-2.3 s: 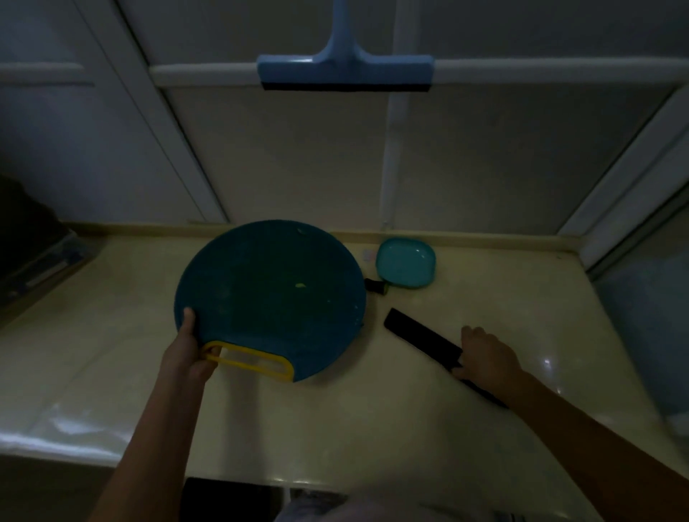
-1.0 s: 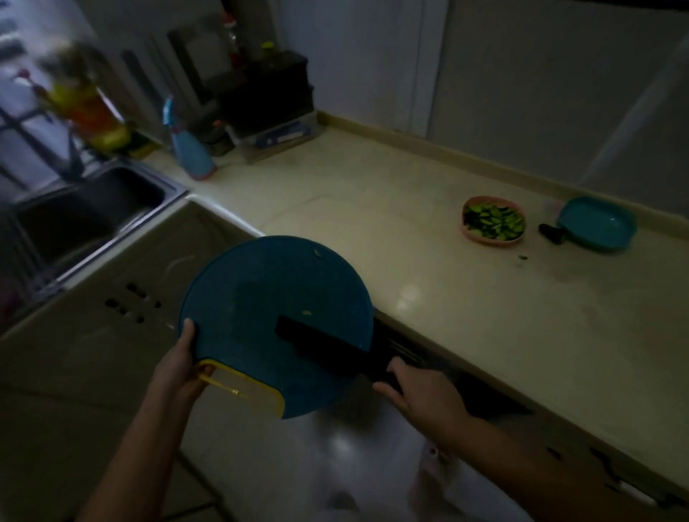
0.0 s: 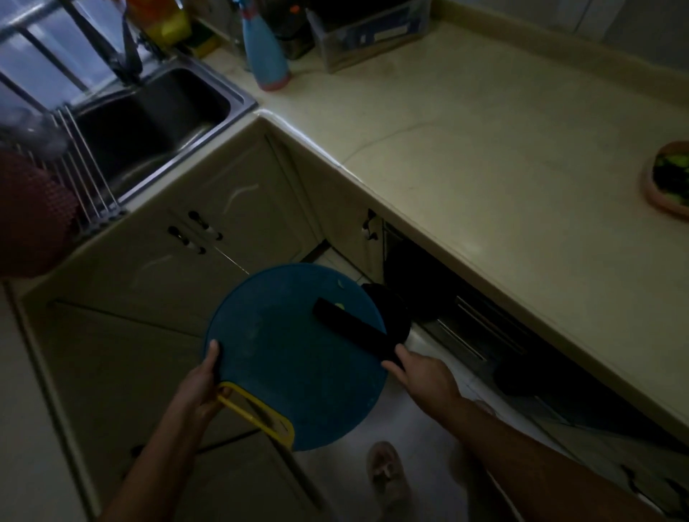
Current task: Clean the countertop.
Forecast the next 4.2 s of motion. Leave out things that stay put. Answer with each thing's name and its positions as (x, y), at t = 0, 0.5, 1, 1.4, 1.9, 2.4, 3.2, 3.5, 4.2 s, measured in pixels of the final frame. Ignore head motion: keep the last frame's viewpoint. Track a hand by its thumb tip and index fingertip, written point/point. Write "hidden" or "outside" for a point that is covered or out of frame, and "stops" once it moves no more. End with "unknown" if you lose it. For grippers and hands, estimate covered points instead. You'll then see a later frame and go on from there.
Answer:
round teal cutting board with yellow handle: (295, 354) (292, 361) (288, 350) (292, 331) (400, 243) (495, 169) (537, 145) stops
black kitchen knife: (358, 332) (361, 317) (371, 312) (367, 293) (564, 245) outside outside outside outside
left hand: (219, 339)/(240, 347) (224, 340)/(239, 348) (230, 321)/(237, 332) (208, 301)/(229, 312) (303, 228)/(336, 234) (439, 168)/(437, 190) outside/(669, 232) (679, 207)/outside (680, 233)/(680, 237)
right hand: (383, 368)/(397, 347) (377, 346)/(395, 343) (382, 330)/(387, 353) (382, 331)/(398, 339) (592, 304)/(596, 323) outside outside outside outside

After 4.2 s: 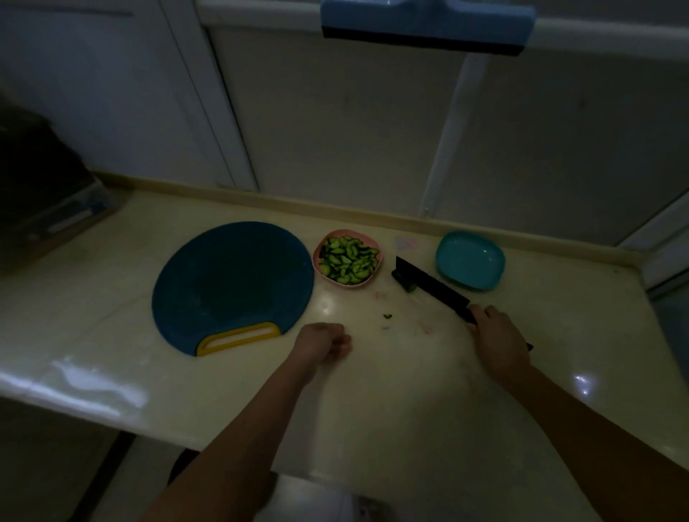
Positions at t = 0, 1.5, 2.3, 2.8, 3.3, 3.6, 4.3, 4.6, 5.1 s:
black kitchen knife: (444, 294) (264, 379) (161, 485) (182, 473) outside (183, 503) (429, 332) (412, 323) (379, 331)
trash bin with black liner: (188, 465) (188, 465) (188, 465) (198, 492) outside outside outside outside outside
cucumber end piece: (404, 280) (370, 303) (370, 303) (370, 303) (370, 303) (370, 303) (370, 303) (369, 306) (314, 312)
left hand: (341, 330)/(344, 331) (159, 492)/outside outside outside/(209, 521) outside outside outside outside outside
right hand: (468, 325)/(473, 310) (288, 437)/(296, 413) (188, 511)/(197, 491) (209, 492)/(214, 477) outside outside (443, 371)/(452, 351) (437, 360)/(441, 342) (410, 361)/(408, 337)

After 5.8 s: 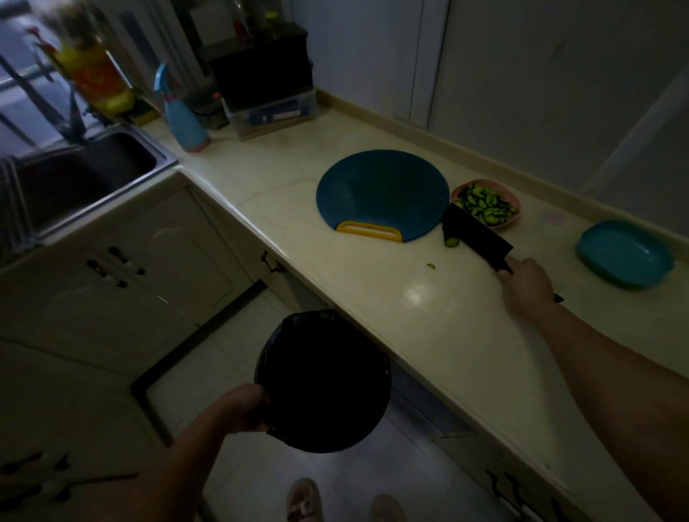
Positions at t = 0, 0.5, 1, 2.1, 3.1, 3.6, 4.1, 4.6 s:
black kitchen knife: (482, 242) (457, 274) (389, 325) (371, 241) (275, 284) (280, 337) (283, 339) (267, 338)
trash bin with black liner: (323, 381) (327, 384) (324, 380) (284, 340) (268, 355) (281, 372) (294, 366) (297, 360)
cucumber end piece: (451, 236) (399, 265) (361, 255) (341, 245) hidden hidden hidden hidden
left hand: (264, 406)/(276, 405) (272, 415)/(281, 411) (269, 403)/(278, 394) (238, 369)/(244, 359) (235, 387)/(243, 383) (269, 395)/(272, 402) (293, 394)/(297, 394) (264, 366)/(268, 370)
right hand: (504, 269)/(509, 259) (488, 303)/(489, 285) (432, 369)/(429, 344) (398, 261)/(399, 247) (297, 309)/(305, 296) (281, 343)/(292, 341) (288, 348)/(298, 345) (272, 346)/(284, 344)

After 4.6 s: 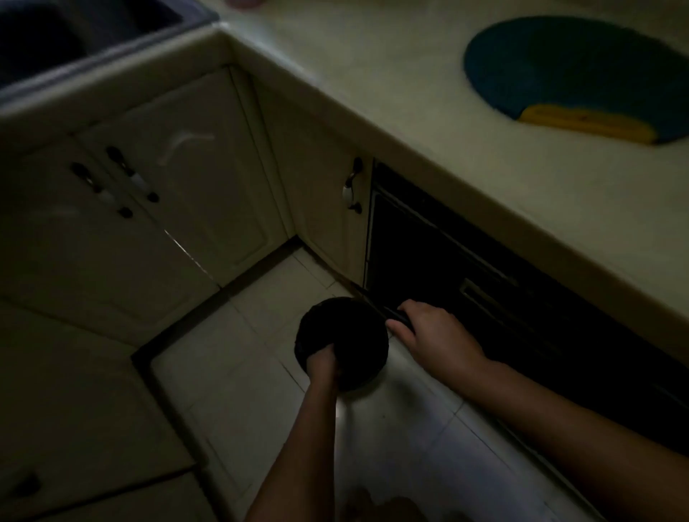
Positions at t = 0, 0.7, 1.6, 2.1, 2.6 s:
round teal cutting board with yellow handle: (587, 78) (587, 78) (569, 85) (564, 97) (581, 87)
black kitchen knife: (371, 301) outside outside outside outside
left hand: (335, 344)/(337, 350) (593, 76)/(578, 61) (651, 121)/(630, 84) (595, 146)/(611, 112) (617, 111)/(576, 147)
right hand: (386, 316)/(396, 314) outside outside outside outside

